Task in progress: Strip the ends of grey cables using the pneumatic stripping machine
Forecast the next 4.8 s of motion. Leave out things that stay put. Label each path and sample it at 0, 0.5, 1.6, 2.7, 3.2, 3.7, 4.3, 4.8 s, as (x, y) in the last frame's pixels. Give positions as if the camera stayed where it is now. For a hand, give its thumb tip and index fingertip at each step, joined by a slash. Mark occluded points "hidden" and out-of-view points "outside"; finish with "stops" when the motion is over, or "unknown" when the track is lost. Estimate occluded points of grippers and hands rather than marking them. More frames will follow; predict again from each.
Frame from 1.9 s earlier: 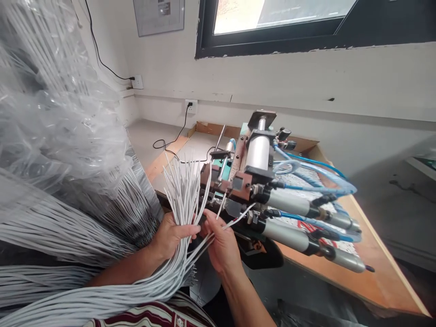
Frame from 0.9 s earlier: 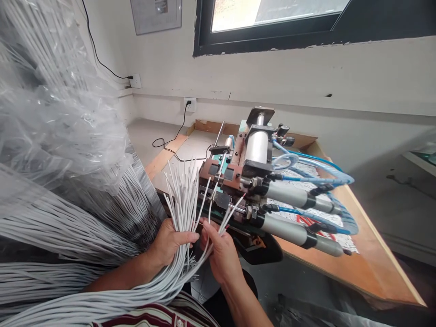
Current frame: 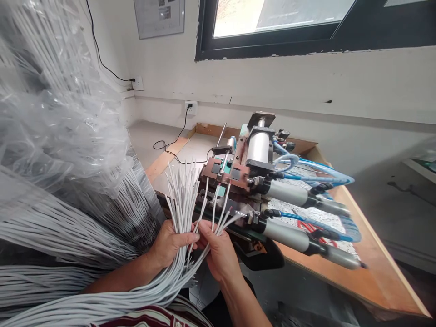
bundle of grey cables: (181, 254) (179, 252) (185, 244) (183, 243) (183, 240) (183, 253) (181, 259) (181, 259)
left hand: (199, 236)/(196, 235) (196, 227)/(193, 224) (203, 222)/(198, 216) (202, 217)/(197, 211) (196, 209)/(195, 206) (199, 229)/(197, 229) (195, 237)/(193, 232) (197, 237)/(197, 236)
right hand: (202, 221)/(197, 225) (207, 225)/(203, 229) (207, 215)/(202, 217) (208, 212)/(205, 215) (211, 213)/(208, 214) (209, 212)/(206, 218) (206, 230)/(203, 235) (207, 226)/(203, 227)

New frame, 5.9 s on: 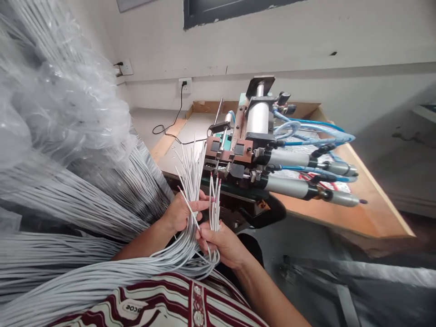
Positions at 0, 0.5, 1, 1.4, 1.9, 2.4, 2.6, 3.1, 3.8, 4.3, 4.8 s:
bundle of grey cables: (189, 232) (193, 235) (199, 221) (195, 213) (191, 212) (191, 211) (194, 210) (195, 206) (201, 200) (199, 200) (201, 205)
left hand: (210, 204)/(205, 199) (211, 194)/(207, 193) (211, 196)/(208, 193) (204, 193)/(205, 192) (201, 191)/(202, 193) (200, 188)/(200, 189) (202, 188)/(201, 188) (205, 185)/(202, 185) (209, 177)/(205, 176) (207, 179)/(205, 181) (210, 184)/(207, 182)
right hand: (201, 231)/(196, 239) (209, 241)/(203, 251) (305, 210)/(310, 200) (216, 186)/(210, 189) (214, 181)/(207, 183) (215, 183)/(210, 187) (218, 180)/(213, 184) (215, 182)/(211, 183) (216, 170)/(211, 176) (218, 181)/(215, 186) (211, 179)/(206, 182)

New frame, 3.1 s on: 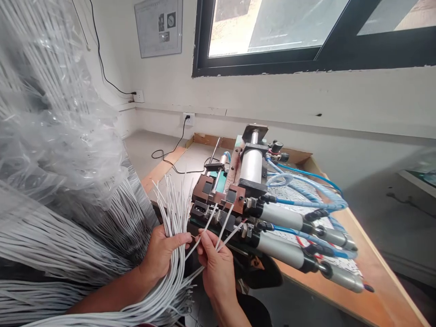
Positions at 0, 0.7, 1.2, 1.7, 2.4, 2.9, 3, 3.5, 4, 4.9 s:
bundle of grey cables: (176, 260) (183, 253) (182, 253) (183, 259) (181, 256) (180, 255) (180, 253) (183, 245) (185, 249) (179, 255)
left hand: (190, 235)/(187, 233) (196, 226)/(193, 222) (194, 227)/(192, 228) (196, 235)/(193, 229) (194, 229)/(193, 228) (192, 229)/(191, 230) (192, 227)/(190, 228) (194, 215)/(193, 215) (199, 222)/(197, 222) (191, 227)/(189, 227)
right hand: (202, 233)/(199, 231) (204, 218)/(199, 222) (206, 232)/(202, 235) (197, 228)/(193, 229) (204, 223)/(203, 229) (203, 227)/(201, 228) (204, 225)/(201, 227) (205, 224)/(202, 225) (205, 220)/(197, 222) (192, 236)/(189, 235)

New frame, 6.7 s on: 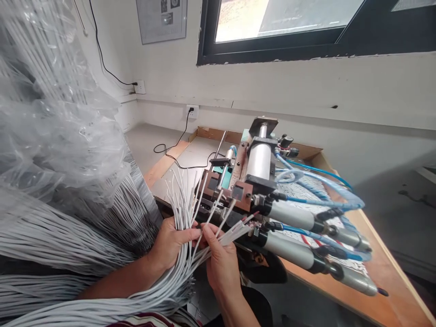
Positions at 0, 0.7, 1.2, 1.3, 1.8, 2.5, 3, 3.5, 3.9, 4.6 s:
bundle of grey cables: (183, 256) (185, 259) (183, 258) (184, 261) (180, 268) (182, 264) (183, 253) (186, 248) (185, 247) (187, 259)
left hand: (202, 232)/(198, 227) (199, 233)/(199, 239) (196, 230)/(194, 231) (197, 236)/(196, 235) (193, 239)/(192, 242) (193, 236)/(191, 242) (195, 225)/(194, 223) (197, 215)/(197, 218) (201, 223)/(196, 213) (202, 230)/(202, 232)
right hand: (206, 227)/(201, 227) (205, 225)/(202, 226) (208, 227)/(206, 229) (206, 224)/(202, 223) (204, 245)/(202, 247) (209, 240)/(204, 239) (200, 231)/(195, 228) (210, 229)/(208, 230) (208, 220)/(209, 224) (203, 239)/(200, 237)

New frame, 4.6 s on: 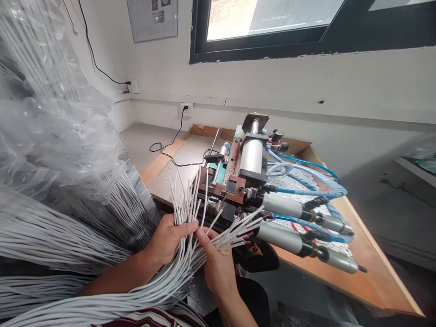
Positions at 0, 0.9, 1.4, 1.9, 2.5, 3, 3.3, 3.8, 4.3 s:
bundle of grey cables: (185, 251) (175, 260) (171, 266) (176, 271) (180, 245) (185, 240) (186, 246) (180, 249) (179, 256)
left hand: (198, 223)/(198, 225) (190, 226)/(188, 229) (187, 228)/(188, 228) (193, 230)/(191, 228) (193, 207)/(190, 208) (196, 205)/(193, 208) (201, 218)/(201, 227) (191, 217)/(193, 222) (196, 229)/(195, 235)
right hand: (199, 231)/(197, 230) (198, 248)/(197, 253) (191, 261)/(194, 272) (223, 263)/(224, 253) (204, 225)/(199, 222) (203, 218)/(197, 216) (203, 219)/(197, 227) (201, 232)/(194, 234) (198, 223)/(193, 226)

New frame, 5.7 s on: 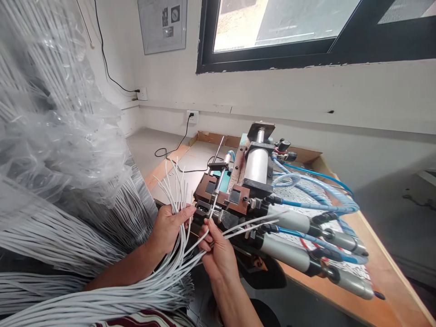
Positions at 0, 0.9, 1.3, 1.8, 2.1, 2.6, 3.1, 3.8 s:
bundle of grey cables: (180, 245) (180, 241) (186, 240) (183, 246) (183, 244) (180, 247) (180, 247) (167, 261)
left hand: (194, 208)/(194, 216) (195, 202)/(200, 206) (204, 202)/(203, 208) (204, 211)/(202, 214) (200, 204)/(198, 218) (200, 212)/(200, 214) (197, 211)/(196, 226) (175, 214)/(182, 211)
right hand: (208, 219)/(205, 221) (206, 227)/(205, 228) (206, 222)/(203, 222) (205, 230)/(202, 230) (207, 226)/(205, 228) (203, 232)/(198, 237) (204, 226)/(201, 231) (209, 227)/(208, 231)

